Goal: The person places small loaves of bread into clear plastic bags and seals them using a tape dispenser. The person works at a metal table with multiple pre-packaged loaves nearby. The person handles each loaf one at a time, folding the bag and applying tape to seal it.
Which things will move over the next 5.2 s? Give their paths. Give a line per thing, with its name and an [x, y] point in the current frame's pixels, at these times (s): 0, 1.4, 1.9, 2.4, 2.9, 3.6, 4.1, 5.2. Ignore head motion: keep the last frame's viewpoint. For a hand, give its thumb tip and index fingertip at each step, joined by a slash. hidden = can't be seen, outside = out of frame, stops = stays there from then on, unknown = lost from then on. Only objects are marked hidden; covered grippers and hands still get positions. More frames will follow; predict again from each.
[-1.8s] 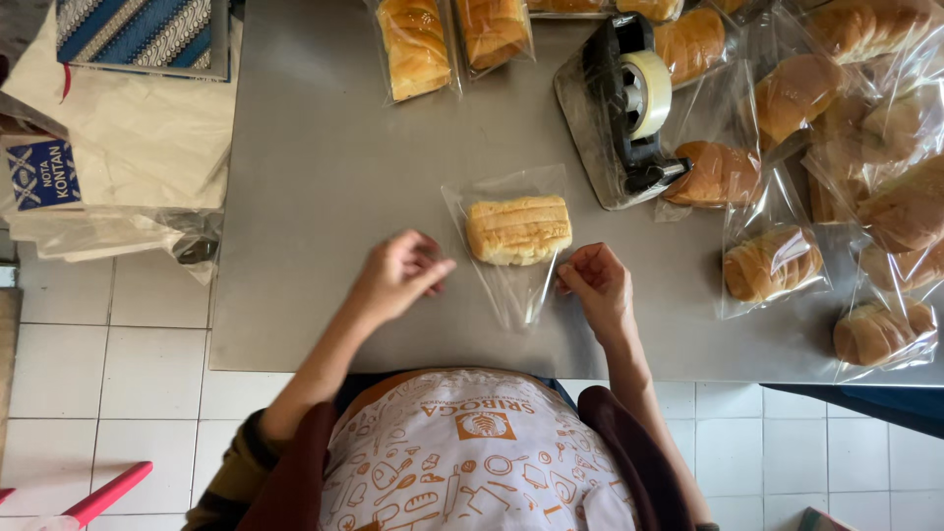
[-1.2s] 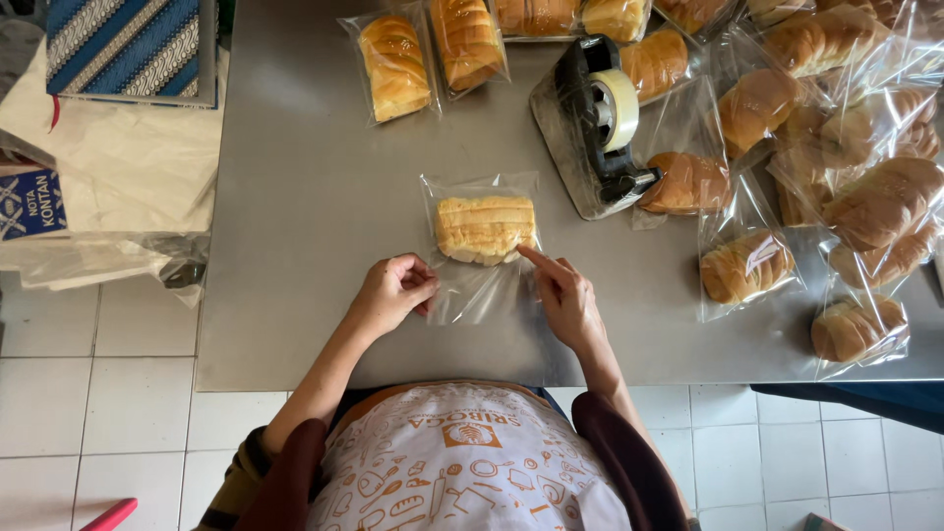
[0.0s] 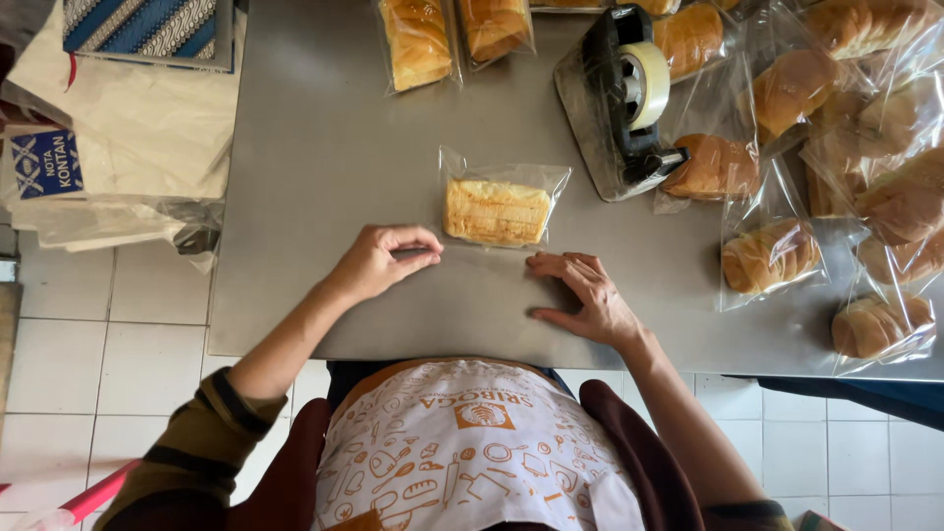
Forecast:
left hand: [436, 262]/[443, 251] [444, 282]/[449, 279] [459, 284]/[447, 272] [456, 280]/[443, 280] [450, 285]/[451, 287] [457, 285]/[458, 281] [457, 271]/[436, 259] [448, 242]/[431, 244]
right hand: [530, 314]/[533, 277] [520, 292]/[505, 284] [508, 289]/[515, 282] [517, 289]/[527, 294] [528, 299]/[514, 294] [530, 292]/[520, 291] [525, 278]/[535, 275] [527, 257]/[540, 262]

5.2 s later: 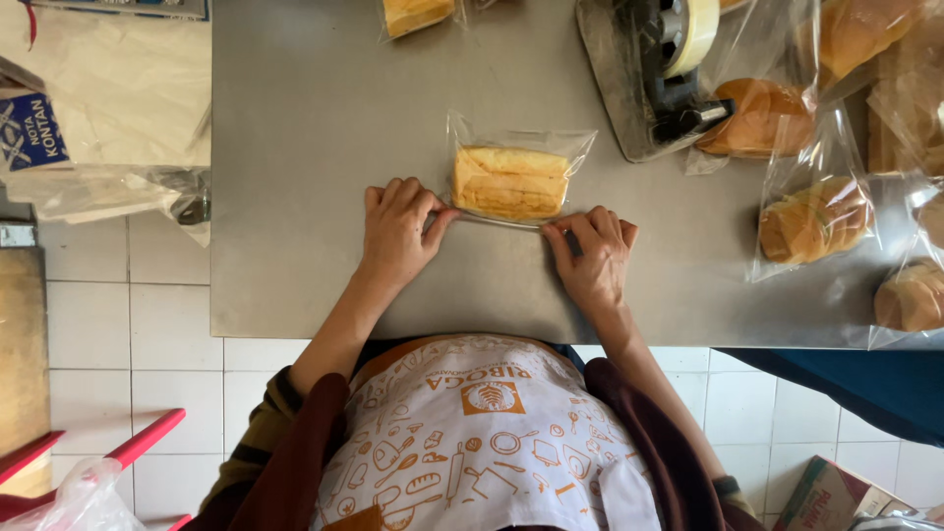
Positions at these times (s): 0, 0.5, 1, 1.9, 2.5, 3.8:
bagged golden bread loaf: [509, 183] [506, 173] [505, 184] [505, 258] [498, 238] [541, 233]
left hand: [457, 213]/[438, 216] [435, 223]/[438, 205] [448, 211]/[443, 214] [449, 250]/[425, 253] [448, 236]/[424, 248] [526, 219]/[512, 224]
right hand: [543, 229]/[557, 234] [546, 234]/[551, 216] [556, 225]/[558, 232] [561, 286]/[572, 278] [553, 269]/[557, 285] [700, 161]/[689, 167]

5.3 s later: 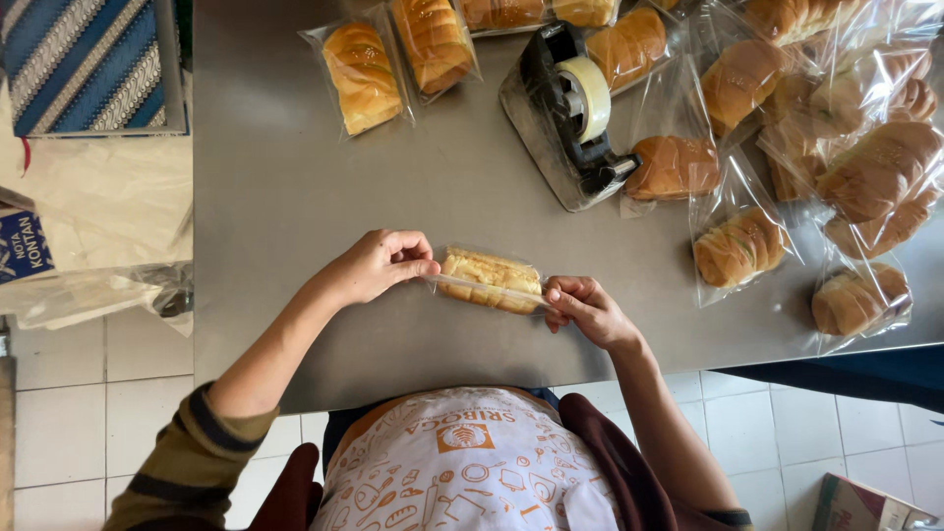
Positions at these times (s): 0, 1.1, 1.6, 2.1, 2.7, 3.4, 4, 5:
bagged golden bread loaf: [490, 280] [492, 269] [493, 264] [522, 93] [464, 95] stops
bagged loaf with green stripes: [737, 248] [737, 248] [737, 248] [737, 248] [490, 349] [480, 284] [472, 269] [480, 250]
left hand: [439, 270]/[426, 272] [437, 245]/[439, 246] [439, 247]/[441, 246] [340, 255]/[369, 212] [449, 323]/[443, 277] [454, 320]/[425, 266] [454, 308]/[420, 254] [429, 285]/[430, 253]
right hand: [549, 294]/[558, 311] [581, 222]/[586, 222] [514, 214]/[503, 177] [600, 123]/[645, 42] [498, 337]/[511, 295] [517, 314]/[521, 274] [510, 298]/[514, 267] [511, 285]/[527, 235]

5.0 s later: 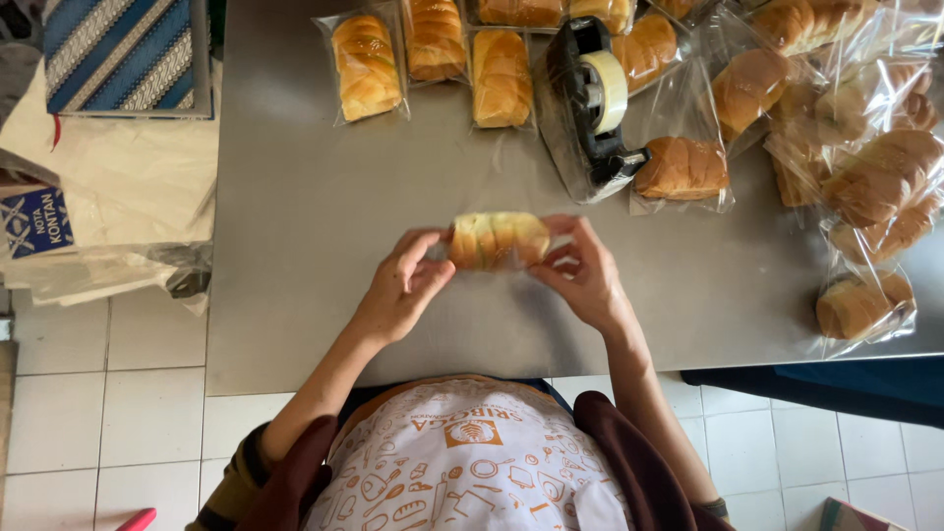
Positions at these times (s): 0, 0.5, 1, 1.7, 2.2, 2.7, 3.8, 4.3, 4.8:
bagged loaf with green stripes: [497, 242] [478, 209] [486, 214] [483, 221] [481, 216] [481, 223] [480, 227] stops
left hand: [452, 266]/[452, 238] [440, 244]/[401, 213] [487, 300]/[507, 274] [419, 314]/[424, 275] [425, 273]/[433, 268] [429, 307]/[434, 293] [440, 294]/[434, 291] [435, 292]/[436, 291] [435, 279]/[415, 277]
right hand: [529, 273]/[546, 225] [518, 247]/[532, 236] [524, 265]/[532, 261] [527, 283]/[522, 285] [524, 281]/[524, 282] [507, 311]/[504, 302] [494, 293]/[499, 292] [505, 296]/[498, 294] [504, 286]/[522, 286]

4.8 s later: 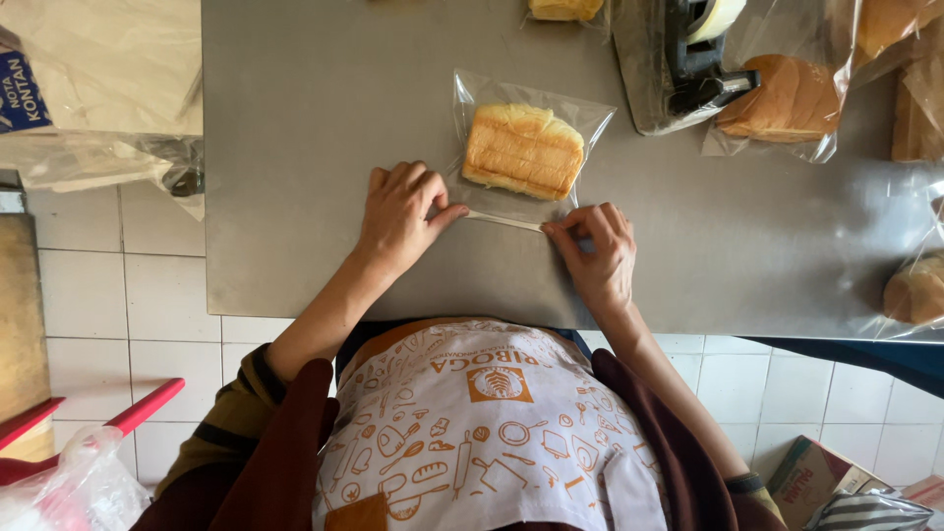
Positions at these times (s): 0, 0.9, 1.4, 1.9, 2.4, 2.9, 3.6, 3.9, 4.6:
bagged loaf with green stripes: [522, 150] [517, 157] [521, 154] [521, 141] [523, 188] [519, 196] [499, 203] [499, 200] [547, 190]
left hand: [462, 210]/[439, 206] [447, 207]/[445, 204] [455, 187]/[451, 187] [451, 170]/[458, 177] [464, 209]/[466, 198] [463, 188]/[447, 181] [444, 200]/[427, 208] [443, 181]/[428, 187] [525, 178]/[510, 178]
right hand: [544, 226]/[565, 228] [553, 229]/[556, 218] [567, 206]/[571, 211] [592, 192]/[587, 190] [570, 239]/[584, 217] [584, 219]/[595, 209] [554, 235]/[559, 250] [555, 228]/[563, 250] [592, 211]/[594, 213]

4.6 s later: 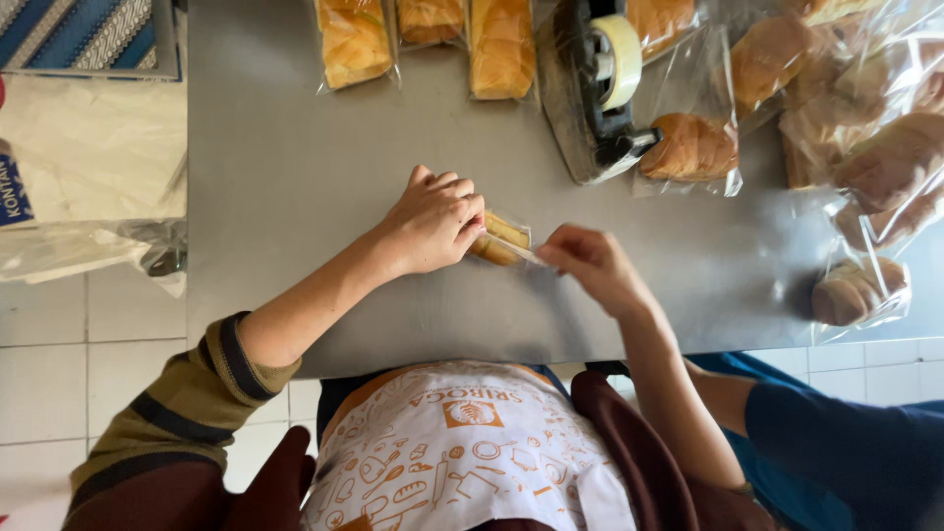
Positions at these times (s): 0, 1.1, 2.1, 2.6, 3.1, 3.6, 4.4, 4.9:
bagged loaf with green stripes: [499, 239] [498, 238] [497, 240] [493, 230] [494, 231] [494, 239] outside outside
bagged brown bread loaf: [689, 149] [689, 149] [689, 149] [689, 149] [689, 149] [689, 149] [689, 149] [581, 297]
left hand: [479, 230]/[465, 231] [479, 216]/[468, 225] [474, 231]/[437, 222] [474, 195]/[440, 195] [477, 193]/[475, 133] [475, 204]/[467, 147] [315, 197]/[312, 166] [488, 297]/[471, 263]
right hand: [540, 253]/[543, 255] [514, 239]/[496, 159] [556, 254]/[570, 274] [663, 124]/[670, 123] [638, 170]/[625, 177] [460, 246]/[450, 146] outside [588, 277]/[632, 236]

